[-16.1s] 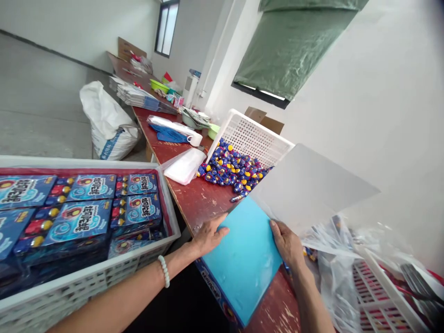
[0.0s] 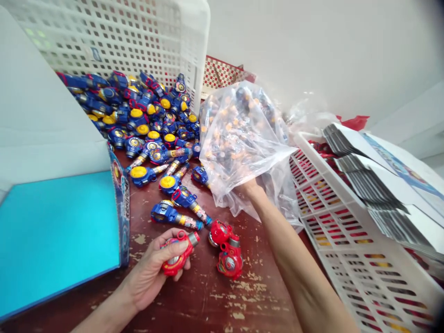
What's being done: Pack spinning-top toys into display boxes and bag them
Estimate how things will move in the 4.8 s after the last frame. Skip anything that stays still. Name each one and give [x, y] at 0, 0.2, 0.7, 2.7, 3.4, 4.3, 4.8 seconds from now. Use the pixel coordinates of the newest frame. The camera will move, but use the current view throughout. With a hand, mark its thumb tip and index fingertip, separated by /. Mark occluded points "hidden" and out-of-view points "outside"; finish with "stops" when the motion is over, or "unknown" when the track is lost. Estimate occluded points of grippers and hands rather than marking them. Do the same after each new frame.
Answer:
red spinning-top launcher head: [178, 253] [179, 256] [187, 289] [151, 270] stops
red spinning-top launcher head: [219, 232] [219, 232] [219, 232] [208, 226] [206, 260] [192, 259] [177, 243]
blue printed handle tube: hidden [256, 205] [235, 268] hidden hidden hidden hidden
blue printed handle tube: hidden hidden hidden hidden [249, 253] [232, 255] [217, 247]
left hand: [190, 241]/[187, 238] [191, 245]/[189, 239] [200, 277]/[202, 268] [219, 230]/[214, 216] [218, 247]/[214, 243] [206, 251]/[210, 252] [214, 240]/[227, 227]

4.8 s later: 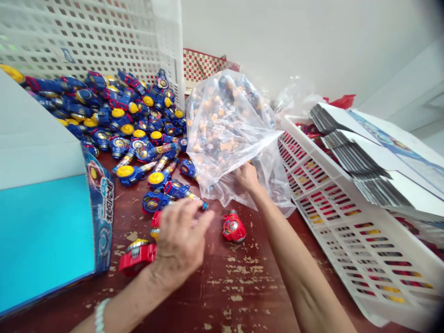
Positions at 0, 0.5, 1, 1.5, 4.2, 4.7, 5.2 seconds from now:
red spinning-top launcher head: [234, 227] [227, 221] [208, 229] [198, 242] hidden hidden hidden
blue printed handle tube: [208, 231] [193, 223] stops
blue printed handle tube: hidden [248, 175] [247, 234] [238, 243] hidden hidden hidden
left hand: [202, 227]/[215, 213] [229, 236]/[234, 209] [222, 227]/[215, 217] [217, 245]/[207, 229] [347, 200]/[345, 191] [342, 201]/[345, 189] unknown
right hand: [235, 167]/[233, 166] [245, 170]/[250, 165] [241, 242]/[245, 228] [233, 243]/[232, 240] [364, 221]/[363, 208] unknown

